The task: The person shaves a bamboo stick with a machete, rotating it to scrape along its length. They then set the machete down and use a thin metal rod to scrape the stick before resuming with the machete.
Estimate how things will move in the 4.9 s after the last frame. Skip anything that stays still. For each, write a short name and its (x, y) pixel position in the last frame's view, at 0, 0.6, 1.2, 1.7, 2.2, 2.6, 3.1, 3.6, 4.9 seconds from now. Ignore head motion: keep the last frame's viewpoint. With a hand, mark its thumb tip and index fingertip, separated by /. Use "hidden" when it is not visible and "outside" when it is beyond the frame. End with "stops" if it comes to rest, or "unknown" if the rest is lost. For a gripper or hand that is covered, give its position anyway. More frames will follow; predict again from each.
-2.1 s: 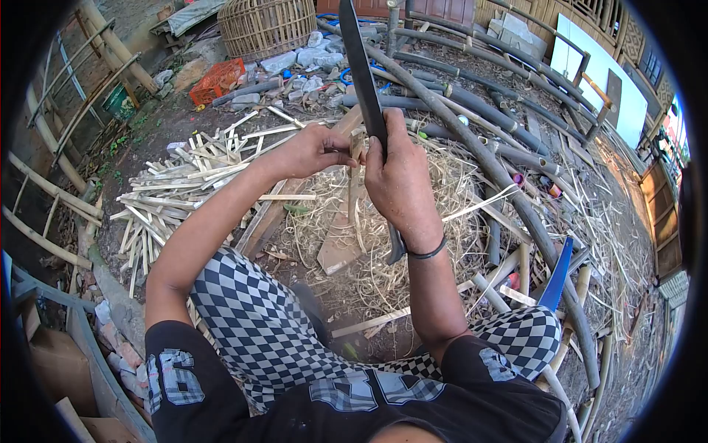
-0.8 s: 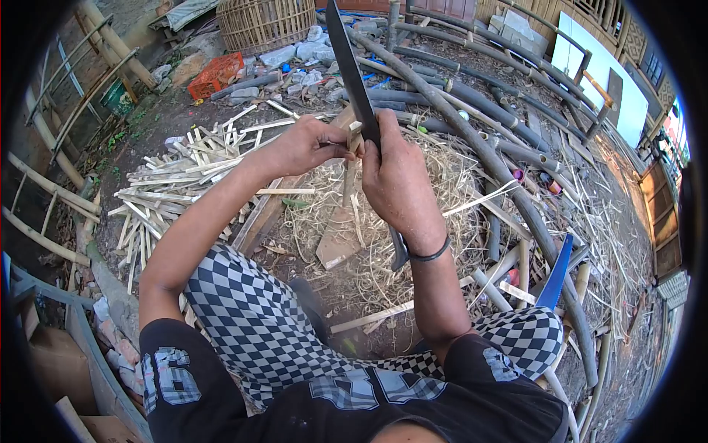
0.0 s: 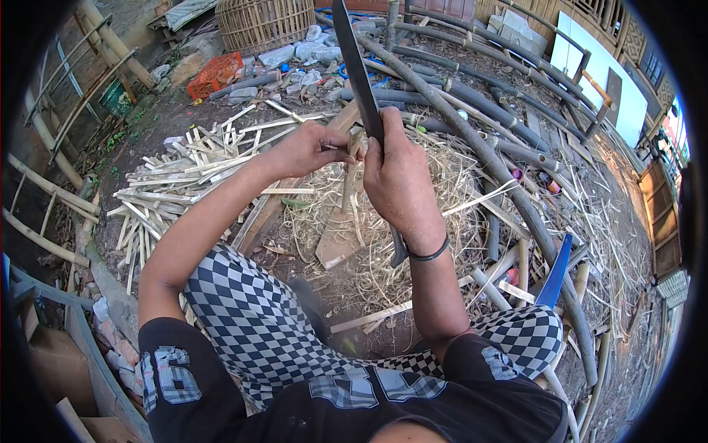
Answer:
machete with dark blade: (368, 107) (363, 108) (366, 108) (369, 101) (362, 105) (367, 110) (349, 112) (337, 179) (352, 212)
thin bamboo stick: (350, 174) (349, 176) (354, 160) (354, 175) (352, 176) (351, 174) (345, 164) (323, 173) (315, 168)
left hand: (349, 158)/(343, 151) (347, 159)/(342, 150) (343, 154)/(342, 150) (348, 158)/(351, 152) (352, 156)/(352, 148) (351, 157)/(350, 150) (350, 125)/(344, 109) (334, 132)/(321, 124) (301, 93)/(296, 100)
right hand: (376, 141)/(378, 122) (372, 142)/(373, 124) (373, 144)/(375, 124) (373, 141)/(383, 118) (369, 139)/(374, 123) (373, 140)/(383, 127) (358, 149)/(369, 138) (346, 202)/(349, 192) (349, 233)/(359, 240)

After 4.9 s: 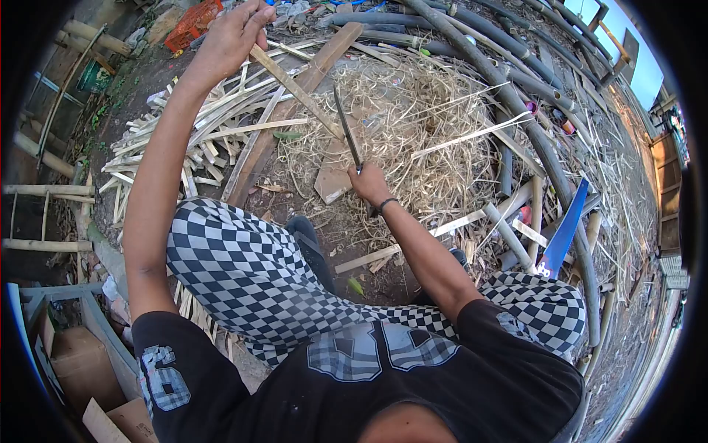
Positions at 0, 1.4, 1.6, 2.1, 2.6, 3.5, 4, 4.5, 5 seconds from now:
machete with dark blade: (351, 141) (375, 14) (372, 10) (358, 9) (349, 6) (345, 6) (354, 8) (342, 14) (342, 16)
thin bamboo stick: (299, 93) (319, 84) (320, 85) (336, 86) (344, 100) (341, 99) (341, 89) (339, 97) (337, 101)
left hand: (273, 9)/(269, 19) (309, 35)/(307, 11) (314, 36)/(314, 17) (329, 42)/(328, 25) (337, 48)/(336, 47) (336, 49)/(335, 48) (333, 54)/(339, 51) (331, 52)/(334, 52) (331, 55)/(328, 56)
right hand: (349, 164)/(361, 171) (362, 39)/(356, 55) (359, 38)/(354, 55) (354, 54)/(356, 42) (352, 46)/(353, 30) (349, 51)/(346, 29) (355, 50)/(352, 39) (345, 57)/(341, 39) (341, 56)/(343, 40)

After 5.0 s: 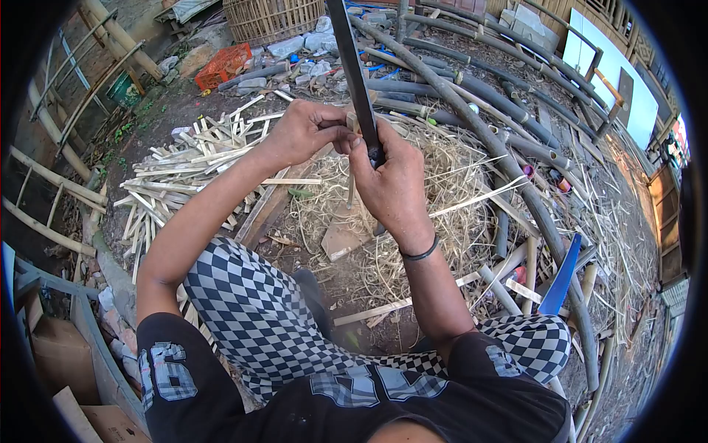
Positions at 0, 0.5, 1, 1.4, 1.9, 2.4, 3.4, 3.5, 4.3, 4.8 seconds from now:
thin bamboo stick: (351, 172) (356, 171) (351, 167) (356, 173) (354, 138) (353, 135) (350, 166) (352, 168) (354, 176) (352, 169)

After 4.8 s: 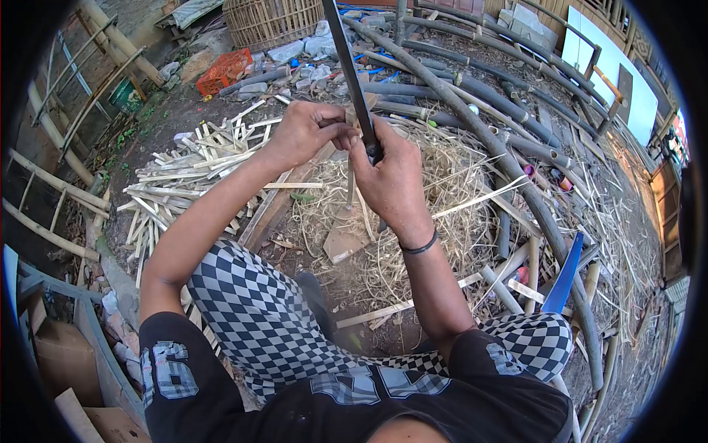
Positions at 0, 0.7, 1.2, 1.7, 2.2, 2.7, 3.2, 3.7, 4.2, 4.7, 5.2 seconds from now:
machete with dark blade: (360, 104) (357, 105) (349, 180) (344, 169) (358, 207) (359, 128) (359, 97) (353, 98) stops
thin bamboo stick: (351, 172) (348, 140) (333, 151) (323, 148) (327, 151) (336, 153) (347, 165) (345, 141) (346, 138) (347, 169) (347, 168)
left hand: (350, 127)/(348, 132) (345, 108)/(346, 96) (324, 97)/(314, 86) (307, 93)/(291, 87) (310, 92)/(304, 80) (323, 100)/(324, 86) (343, 133)/(336, 98) (346, 134)/(340, 98) (347, 134)/(342, 97) (347, 136)/(346, 100) (344, 151)/(353, 121)
right hand: (360, 139)/(360, 114) (357, 142)/(367, 135) (351, 203)/(360, 199) (339, 204)/(347, 198) (350, 214)/(352, 223) (355, 150)/(356, 151) (363, 134)/(362, 120) (359, 139)/(358, 119) (360, 141)/(360, 124) (360, 144)/(364, 125) (359, 143)/(358, 121)

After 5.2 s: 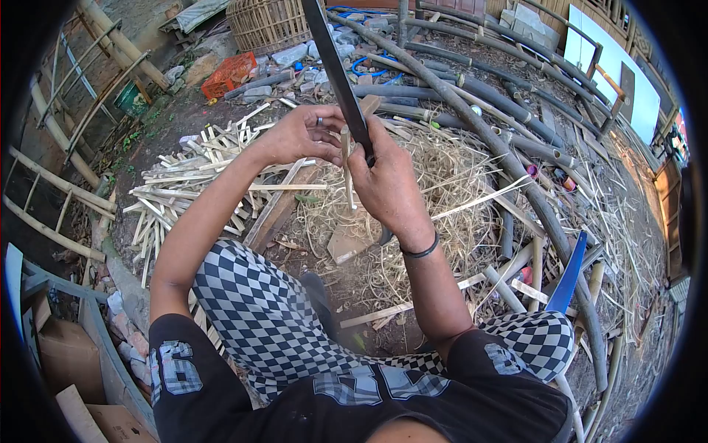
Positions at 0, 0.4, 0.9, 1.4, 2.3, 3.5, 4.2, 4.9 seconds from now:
machete with dark blade: (348, 102) (358, 105) (358, 110) (361, 110) (347, 130) (342, 148) (358, 200) (364, 193)
thin bamboo stick: (347, 168) (353, 173) (352, 148) (354, 157) (339, 148) (332, 157) (330, 166) (332, 157)
left hand: (345, 152)/(353, 123) (351, 156)/(353, 148) (347, 153)/(351, 146) (352, 148)/(353, 143) (332, 118)/(331, 108) (323, 111)/(316, 108) (300, 104)/(297, 101) (310, 104)/(308, 93)
right hand: (359, 144)/(357, 123) (365, 146)/(369, 127) (361, 148)/(364, 126) (367, 149)/(370, 120) (352, 158)/(358, 146) (343, 166)/(348, 156) (367, 222)/(370, 213) (366, 208)/(370, 207)

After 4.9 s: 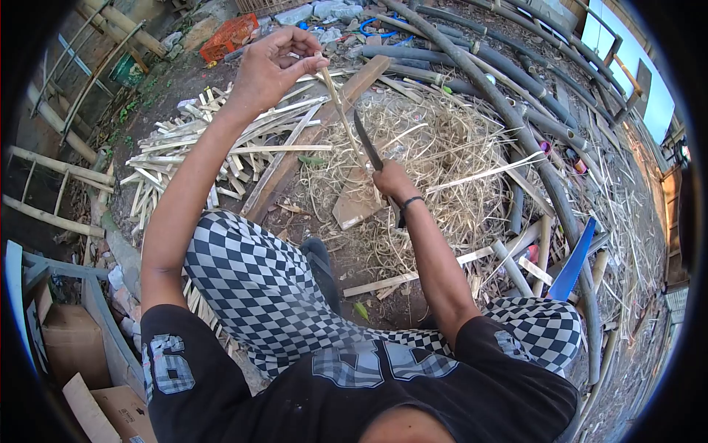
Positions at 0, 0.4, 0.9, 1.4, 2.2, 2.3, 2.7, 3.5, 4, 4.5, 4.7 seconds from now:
machete with dark blade: (373, 155) (377, 138) (379, 171) (371, 54) (351, 64) (351, 64) (348, 65) (349, 65) (358, 60) (359, 63) (364, 61)
thin bamboo stick: (341, 115) (343, 121) (338, 122) (350, 127) (349, 115) (348, 113) (354, 132) (356, 135) (360, 133) stops
left hand: (317, 56)/(315, 44) (316, 56)/(318, 46) (316, 58)/(310, 50) (335, 81)/(331, 68) (342, 87)/(334, 78) (342, 90)/(337, 80) (339, 101)/(346, 91) (344, 101)/(352, 92) (359, 108)/(363, 93) (361, 106)/(369, 96) (360, 106)/(368, 100)
right hand: (375, 171)/(379, 171) (376, 166)/(382, 162) (382, 179)/(383, 179) (373, 84)/(369, 70) (362, 100)/(358, 76) (362, 101)/(358, 75) (365, 107)/(356, 82) (367, 106)/(363, 82) (377, 105)/(370, 74) (375, 107)/(373, 82) (378, 103)/(376, 85)

